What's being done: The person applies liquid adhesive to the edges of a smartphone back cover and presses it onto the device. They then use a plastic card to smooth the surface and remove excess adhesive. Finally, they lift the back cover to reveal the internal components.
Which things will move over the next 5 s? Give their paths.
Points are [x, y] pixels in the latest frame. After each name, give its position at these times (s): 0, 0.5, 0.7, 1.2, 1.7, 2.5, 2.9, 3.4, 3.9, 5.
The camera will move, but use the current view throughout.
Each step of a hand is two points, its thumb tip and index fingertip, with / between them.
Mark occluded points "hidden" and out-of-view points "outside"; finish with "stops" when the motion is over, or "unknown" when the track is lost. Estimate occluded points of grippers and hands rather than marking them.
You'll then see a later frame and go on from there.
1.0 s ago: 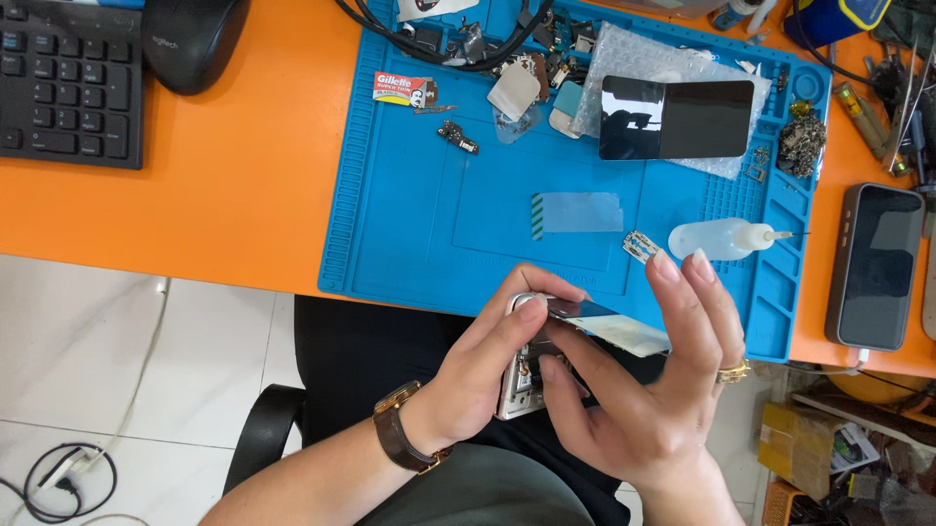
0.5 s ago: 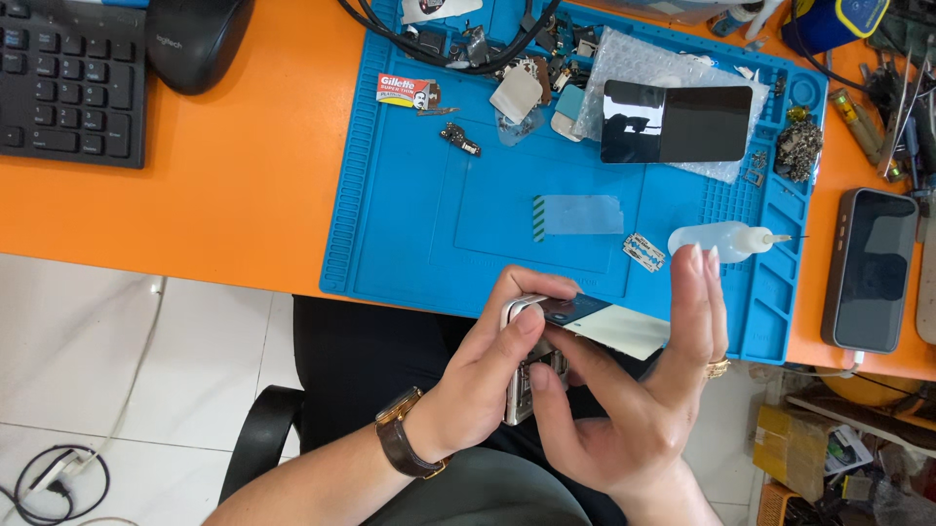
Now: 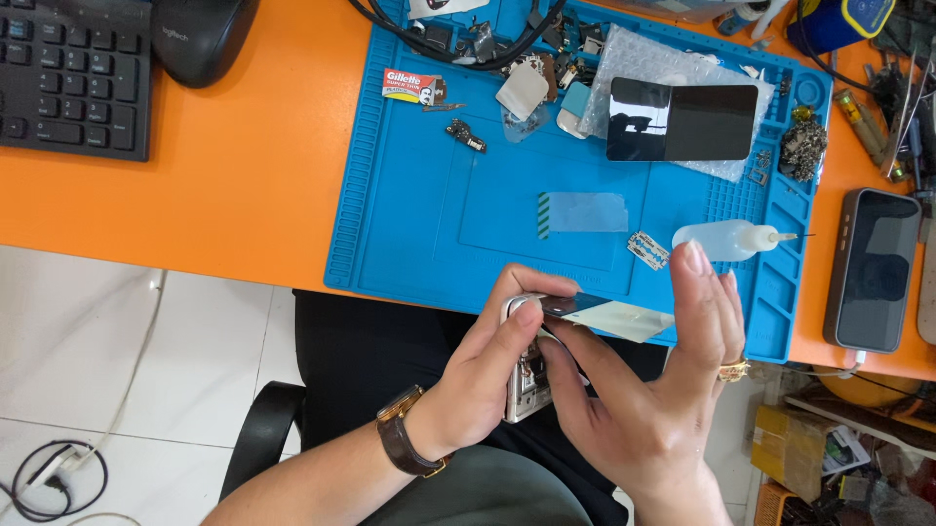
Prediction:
folded flip phone body with exposed internals: [529, 365] [533, 363] [537, 379] [553, 412] [555, 408] [556, 396] [557, 430] [561, 451] [552, 434] [548, 433]
cream and black phone back cover: [607, 316] [598, 306] [608, 339] [647, 449] [645, 436] [614, 340] [636, 340] [622, 348] [625, 333] [617, 330]
left hand: [527, 307]/[572, 297] [532, 296]/[570, 299] [530, 324]/[575, 309] [557, 486]/[584, 382] [573, 478]/[588, 362] [538, 324]/[588, 307] [534, 361]/[611, 306] [532, 406]/[618, 308] [536, 371]/[619, 309] [531, 353]/[630, 400]
right hand: [544, 338]/[549, 331] [545, 314]/[544, 321] [553, 340]/[592, 348] [710, 516]/[703, 493] [684, 485]/[717, 496] [649, 348]/[711, 313] [684, 346]/[664, 326] [679, 335]/[657, 350] [679, 325]/[665, 342] [669, 322]/[652, 332]

